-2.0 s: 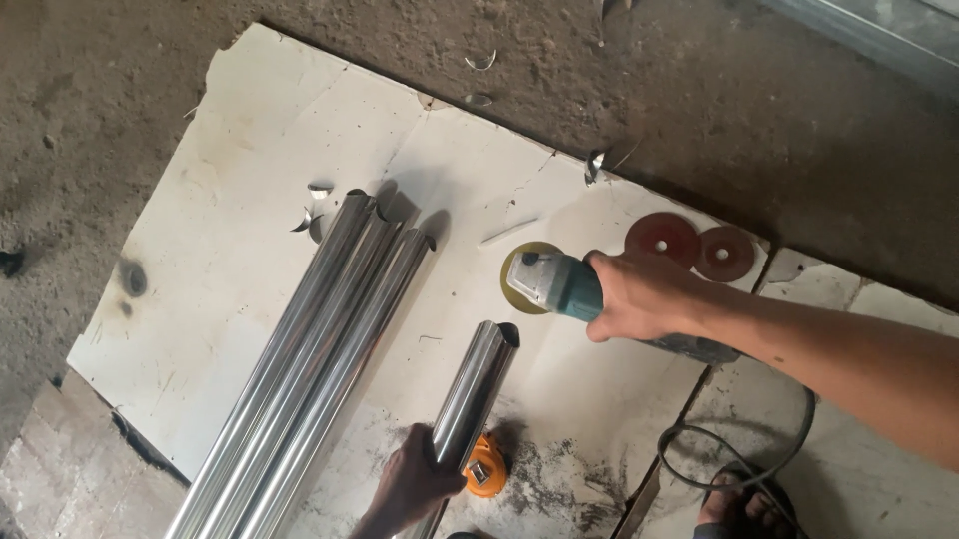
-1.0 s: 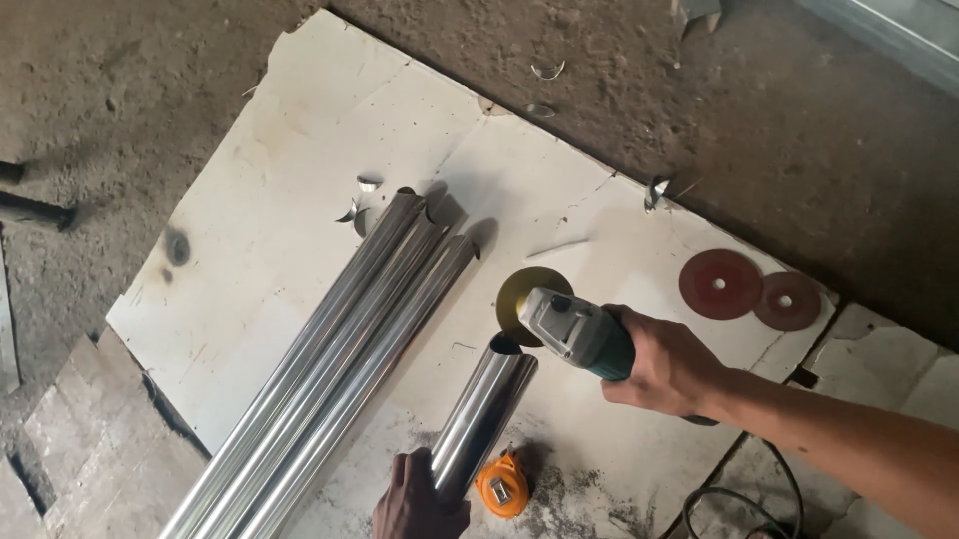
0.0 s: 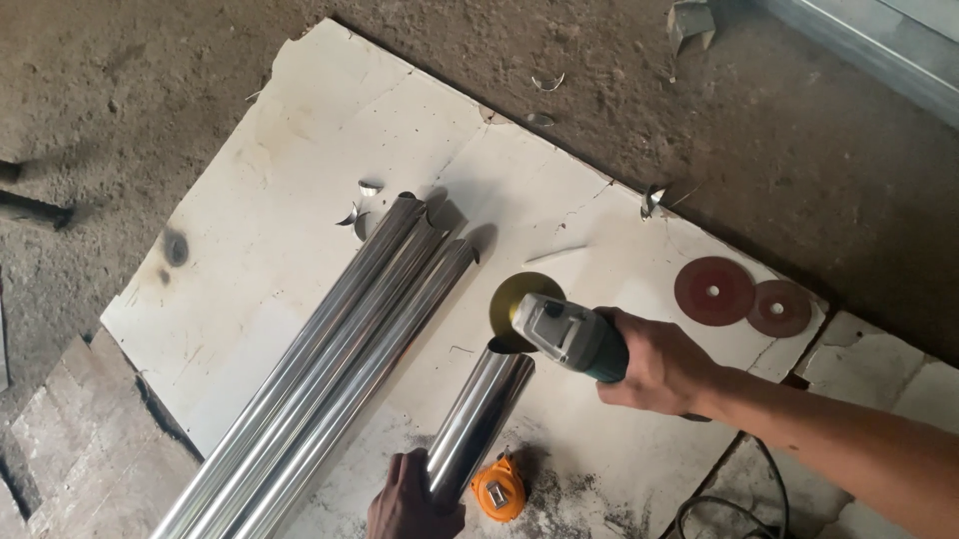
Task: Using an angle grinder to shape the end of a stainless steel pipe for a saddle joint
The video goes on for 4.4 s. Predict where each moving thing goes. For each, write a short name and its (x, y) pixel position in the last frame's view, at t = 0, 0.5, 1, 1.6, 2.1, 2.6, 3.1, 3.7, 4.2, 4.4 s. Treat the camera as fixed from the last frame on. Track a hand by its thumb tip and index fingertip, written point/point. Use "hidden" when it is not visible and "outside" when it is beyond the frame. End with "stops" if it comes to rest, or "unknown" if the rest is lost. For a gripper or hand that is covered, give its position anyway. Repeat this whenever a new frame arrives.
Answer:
teal angle grinder: (608, 347) (615, 345) (621, 343) (619, 342) (617, 347) (617, 349) (635, 341) (652, 342) (642, 332) (634, 324)
notched stainless steel pipe: (466, 439) (462, 435) (463, 438) (465, 439) (463, 439) (460, 441) (465, 441) (440, 426) (455, 443) (471, 445)
left hand: (454, 505)/(427, 457) (452, 501)/(423, 452) (461, 504)/(423, 456) (462, 508)/(427, 458) (456, 505)/(426, 457) (454, 503)/(425, 456) (456, 512)/(438, 449) (465, 446)/(437, 415) (462, 479)/(441, 448) (470, 503)/(447, 459)
right hand: (603, 390)/(589, 336) (610, 387)/(598, 340) (612, 385)/(607, 348) (609, 386)/(605, 349) (610, 391)/(607, 354) (612, 393)/(606, 353) (631, 380)/(628, 346) (646, 376)/(652, 351) (635, 367)/(642, 340) (628, 357)/(635, 328)

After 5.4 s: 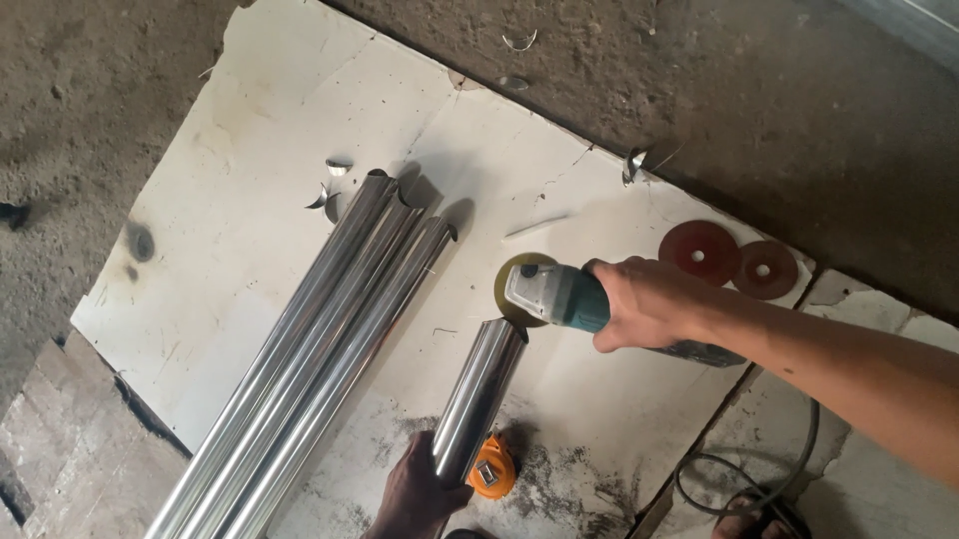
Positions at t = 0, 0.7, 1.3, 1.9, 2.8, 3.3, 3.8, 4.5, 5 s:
teal angle grinder: (614, 307) (618, 317) (619, 315) (624, 318) (627, 322) (627, 307) stops
left hand: (463, 491)/(437, 454) (461, 485)/(434, 451) (455, 481)/(434, 445) (457, 483)/(436, 451) (456, 480)/(433, 445) (448, 491)/(449, 454) (459, 487)/(443, 454) (464, 489)/(439, 458) (459, 470)/(437, 441)
right hand: (607, 342)/(609, 304) (610, 352)/(613, 323) (613, 349)/(616, 320) (616, 353)/(623, 324) (619, 356)/(624, 328) (618, 341)/(621, 312) (616, 337)/(625, 305) (613, 345)/(614, 305) (613, 341)/(616, 309)

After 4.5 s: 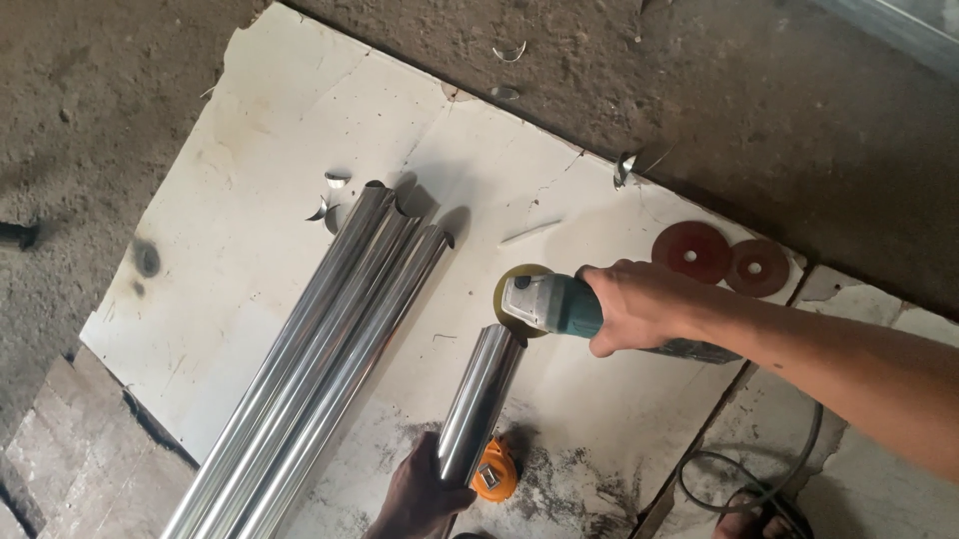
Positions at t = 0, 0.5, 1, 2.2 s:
teal angle grinder: (608, 313) (612, 307) (617, 286) (558, 285)
notched stainless steel pipe: (466, 431) (452, 433) (428, 441) (428, 441)
left hand: (466, 495)/(440, 465) (460, 476)/(438, 448) (518, 406)/(488, 377) (597, 382)/(548, 357)
right hand: (605, 347)/(605, 308) (605, 343)/(607, 312) (602, 309)/(621, 304) (548, 308)/(551, 296)

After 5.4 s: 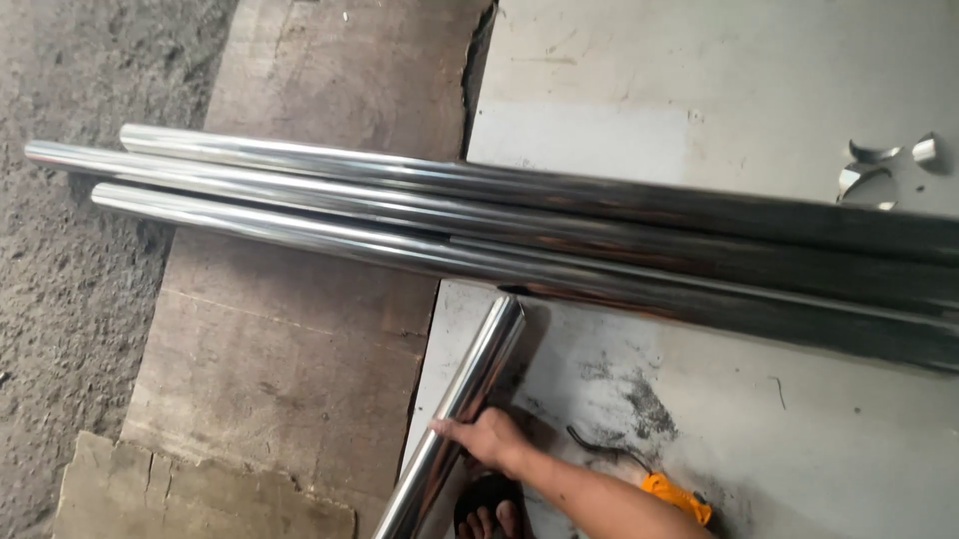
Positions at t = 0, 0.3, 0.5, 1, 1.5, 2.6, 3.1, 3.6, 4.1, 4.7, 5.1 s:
notched stainless steel pipe: (454, 422) (443, 424) (436, 436) (434, 438) (404, 452) (365, 501) (348, 522) (356, 524) (351, 524) (355, 519) (353, 528)
long stainless steel pipe: (502, 269) (502, 269) (502, 269) (491, 282) (456, 290) (394, 310) (384, 316) (393, 317) (397, 321) (404, 321) (407, 321)
right hand: (429, 421)/(466, 441) (531, 385)/(539, 366) (609, 332)/(616, 262) (614, 339)/(613, 286) (603, 351)/(599, 299) (566, 406)/(575, 381) (485, 407)/(486, 351) (474, 388)/(453, 329) stops

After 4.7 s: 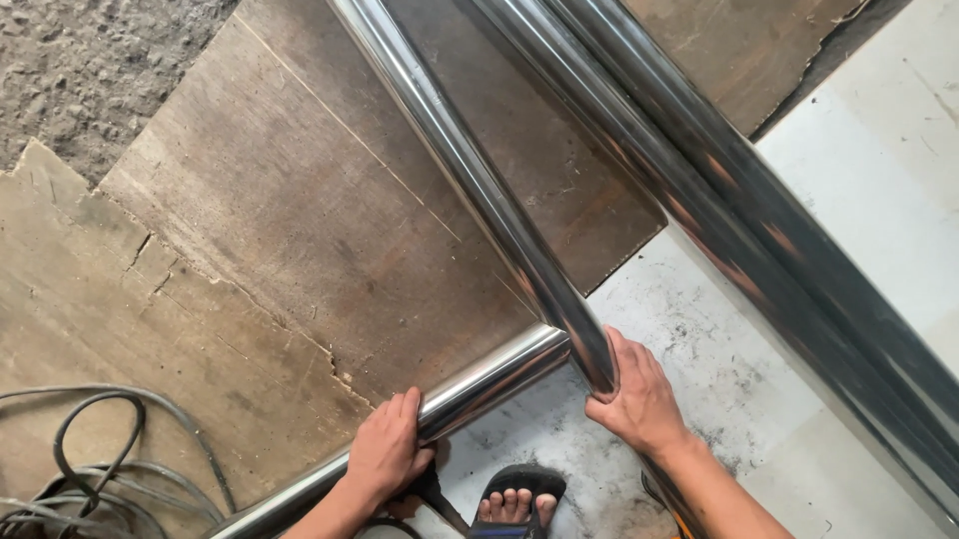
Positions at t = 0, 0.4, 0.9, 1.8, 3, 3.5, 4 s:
notched stainless steel pipe: (390, 434) (387, 444) (390, 442) (464, 461) (679, 537) (697, 523) (697, 523)
long stainless steel pipe: (536, 266) (541, 268) (540, 269) (571, 264) stops
left hand: (426, 453)/(417, 403) (427, 450)/(418, 406) (432, 455)/(418, 401) (447, 517)/(459, 474) outside/(695, 504) outside outside
right hand: (593, 400)/(609, 327) (597, 400)/(611, 326) (596, 397)/(609, 325) (664, 407)/(677, 344) outside outside outside

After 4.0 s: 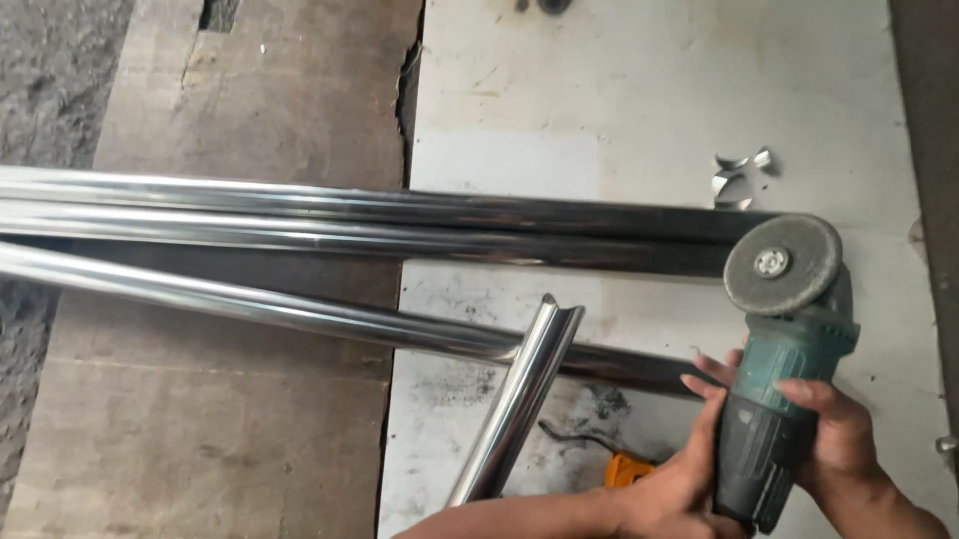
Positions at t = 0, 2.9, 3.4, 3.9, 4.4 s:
teal angle grinder: (779, 374) (774, 432) (778, 430) (780, 437) (779, 440)
notched stainless steel pipe: (514, 407) hidden hidden (565, 461) (553, 461)
right hand: (783, 383)/(731, 350) (751, 450)/(760, 420) (759, 454)/(752, 418) (757, 458)/(756, 425) (757, 462)/(748, 420)

